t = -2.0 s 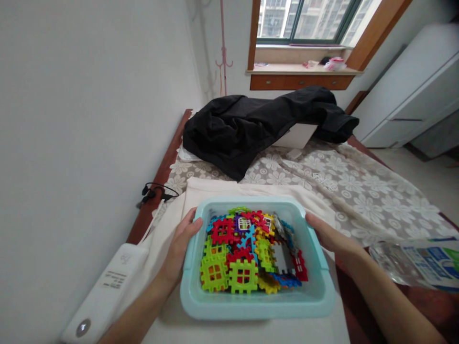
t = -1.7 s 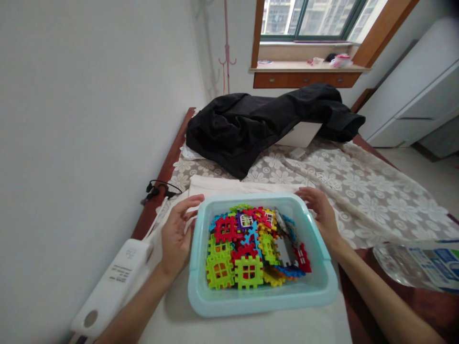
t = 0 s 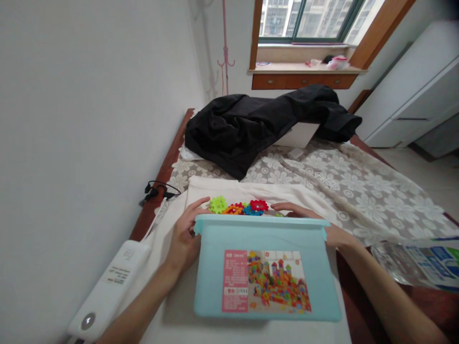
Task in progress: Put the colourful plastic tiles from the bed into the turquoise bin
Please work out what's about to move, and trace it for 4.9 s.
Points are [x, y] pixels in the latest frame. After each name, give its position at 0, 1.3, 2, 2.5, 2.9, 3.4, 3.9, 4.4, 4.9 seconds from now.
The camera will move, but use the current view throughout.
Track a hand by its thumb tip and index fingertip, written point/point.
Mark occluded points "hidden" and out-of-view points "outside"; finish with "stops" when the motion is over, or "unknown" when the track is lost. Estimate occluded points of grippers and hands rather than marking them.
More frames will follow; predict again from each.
turquoise plastic bin: [265, 268] [259, 224] [256, 217] [252, 201] [251, 200] [251, 211] [255, 233] [254, 284] [255, 288]
heap of colourful plastic tiles: [240, 207] hidden hidden hidden hidden hidden [244, 196] stops
left hand: [204, 217]/[214, 220] [209, 212]/[200, 208] [207, 213]/[200, 211] [211, 214]/[210, 205] [204, 213]/[210, 203] [200, 213]/[200, 197] [198, 219]/[189, 200] [169, 239]/[197, 225] [172, 250]/[202, 247]
right hand: [293, 233]/[275, 212] [292, 221]/[277, 209] [290, 208]/[281, 205] [285, 207]/[288, 209] [287, 208]/[280, 201] [288, 218]/[289, 197] [292, 223]/[303, 188] [332, 268]/[288, 211] [333, 286]/[292, 236]

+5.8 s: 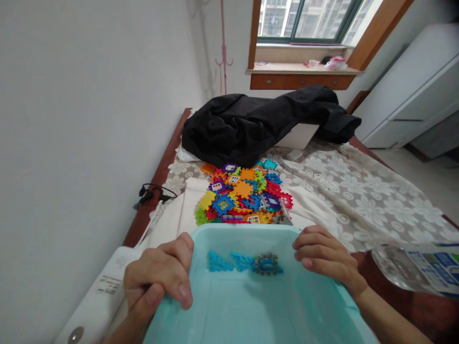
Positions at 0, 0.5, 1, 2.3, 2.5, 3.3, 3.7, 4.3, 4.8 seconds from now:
turquoise plastic bin: [258, 289] [256, 303] outside [250, 343] [253, 327] [266, 300] [266, 301] [267, 302] [269, 304]
bunch of blue triangle tiles and a grey tile: [248, 263] [245, 282] hidden [281, 319] [274, 230] [260, 224] stops
handful of teal, blue and grey tiles: [271, 170] [271, 170] [271, 170] [271, 170] [271, 170] [267, 165] [266, 166] [265, 168] [273, 159]
left hand: [159, 300]/[190, 306] [187, 263]/[186, 287] [177, 276]/[172, 292] [186, 289]/[176, 302] [187, 292]/[176, 302] [202, 303]/[211, 300] [210, 276]/[225, 266] stops
right hand: [310, 273]/[305, 268] [322, 290]/[301, 302] [239, 307]/[202, 298] [296, 318]/[279, 304] [263, 246]/[255, 229] [265, 170]/[265, 158] [261, 166]/[260, 159] [260, 171]/[260, 164] [268, 156]/[269, 155]

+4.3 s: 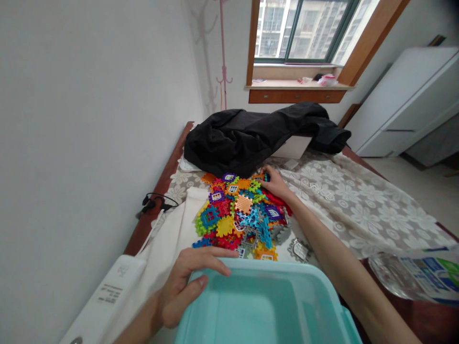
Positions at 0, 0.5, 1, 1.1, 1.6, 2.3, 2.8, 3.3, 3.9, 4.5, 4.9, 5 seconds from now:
turquoise plastic bin: [264, 306] [265, 308] [219, 305] [214, 306] [260, 309] [260, 310] stops
handful of teal, blue and grey tiles: [263, 177] [270, 169] [266, 208] [264, 220] [252, 335] [252, 336] [251, 338] [259, 339] stops
handful of orange tiles: [243, 203] [243, 203] [243, 203] [243, 203] [243, 203] [243, 204] [236, 290] [221, 328] stops
handful of green, red and blue tiles: hidden hidden hidden hidden hidden hidden [241, 203] [240, 210] [239, 215] [246, 205] stops
right hand: [258, 180]/[258, 173] [264, 166]/[266, 166] outside outside [235, 224]/[227, 186] [243, 210]/[242, 206] [254, 317]/[251, 291] [228, 243]/[219, 225] [240, 221]/[235, 215] [248, 211]/[239, 207] [252, 211]/[242, 205] [254, 206]/[244, 205]

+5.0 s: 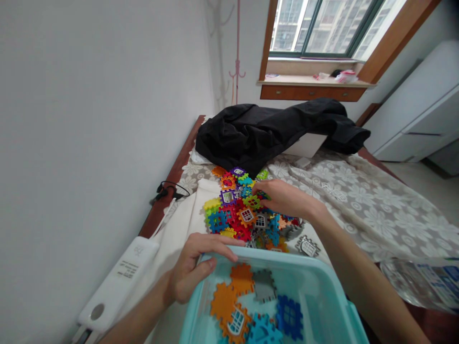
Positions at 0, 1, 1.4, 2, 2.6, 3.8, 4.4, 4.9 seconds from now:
handful of teal, blue and grey tiles: [273, 318] [282, 320] [283, 318] [283, 318] [282, 319] hidden hidden hidden
handful of green, red and blue tiles: [257, 199] [245, 311] [246, 310] [246, 311] [244, 313] [247, 317] stops
handful of green and blue tiles: hidden [267, 201] [264, 205] [260, 209] [262, 196] hidden hidden hidden
handful of orange, green and red window tiles: hidden [236, 217] [236, 217] [236, 217] [236, 217] [239, 215] [248, 203] [241, 212]
right hand: [264, 200]/[253, 198] [257, 226]/[248, 204] [267, 218]/[264, 201] [262, 231]/[257, 207] [262, 202]/[257, 203] [238, 221]/[231, 199] [247, 206]/[239, 202] [236, 222]/[225, 203]

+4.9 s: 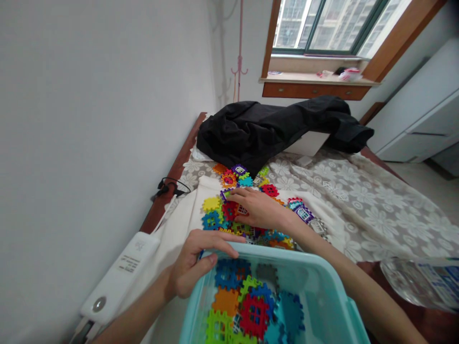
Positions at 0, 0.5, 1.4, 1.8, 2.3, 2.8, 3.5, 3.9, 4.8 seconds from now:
handful of orange, green and red window tiles: [242, 209] [249, 201] [253, 219] [260, 212] [264, 323] stops
handful of blue, red and yellow tiles: hidden hidden hidden hidden hidden [264, 198] [254, 206] [255, 205] [266, 202]
right hand: [236, 219]/[226, 200] [245, 207]/[237, 202] [263, 231]/[252, 221] [261, 219]/[258, 220] [256, 235]/[248, 216] [269, 206]/[258, 194] [261, 213]/[243, 203] [259, 217]/[244, 201] [267, 214]/[253, 200]

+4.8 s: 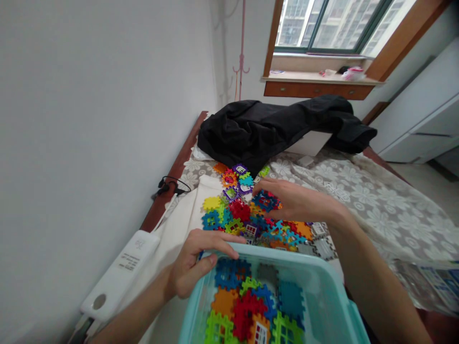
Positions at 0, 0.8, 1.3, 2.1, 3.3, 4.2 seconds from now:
handful of orange, green and red window tiles: [262, 327] [264, 340] stops
handful of blue, red and yellow tiles: [266, 202] [255, 305] stops
handful of red and purple tiles: [240, 209] [240, 209] [242, 205] [242, 209] [236, 221] [239, 217]
right hand: [267, 214]/[253, 199] [242, 223]/[223, 198] [243, 209]/[232, 194] [240, 218]/[233, 201] [226, 231]/[216, 209] [238, 223]/[233, 223]

